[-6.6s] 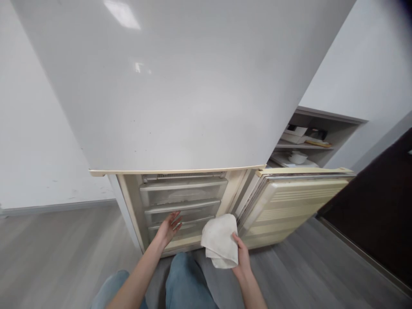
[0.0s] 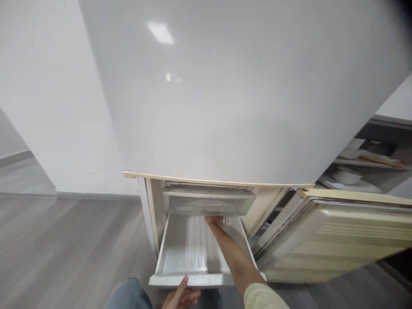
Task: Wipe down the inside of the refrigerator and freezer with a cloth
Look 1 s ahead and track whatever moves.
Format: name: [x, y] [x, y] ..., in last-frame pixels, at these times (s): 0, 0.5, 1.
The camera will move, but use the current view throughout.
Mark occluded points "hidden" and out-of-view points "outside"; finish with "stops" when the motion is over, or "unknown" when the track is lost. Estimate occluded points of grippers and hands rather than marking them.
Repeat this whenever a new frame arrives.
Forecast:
white cleaning cloth: hidden [181, 218] [215, 218]

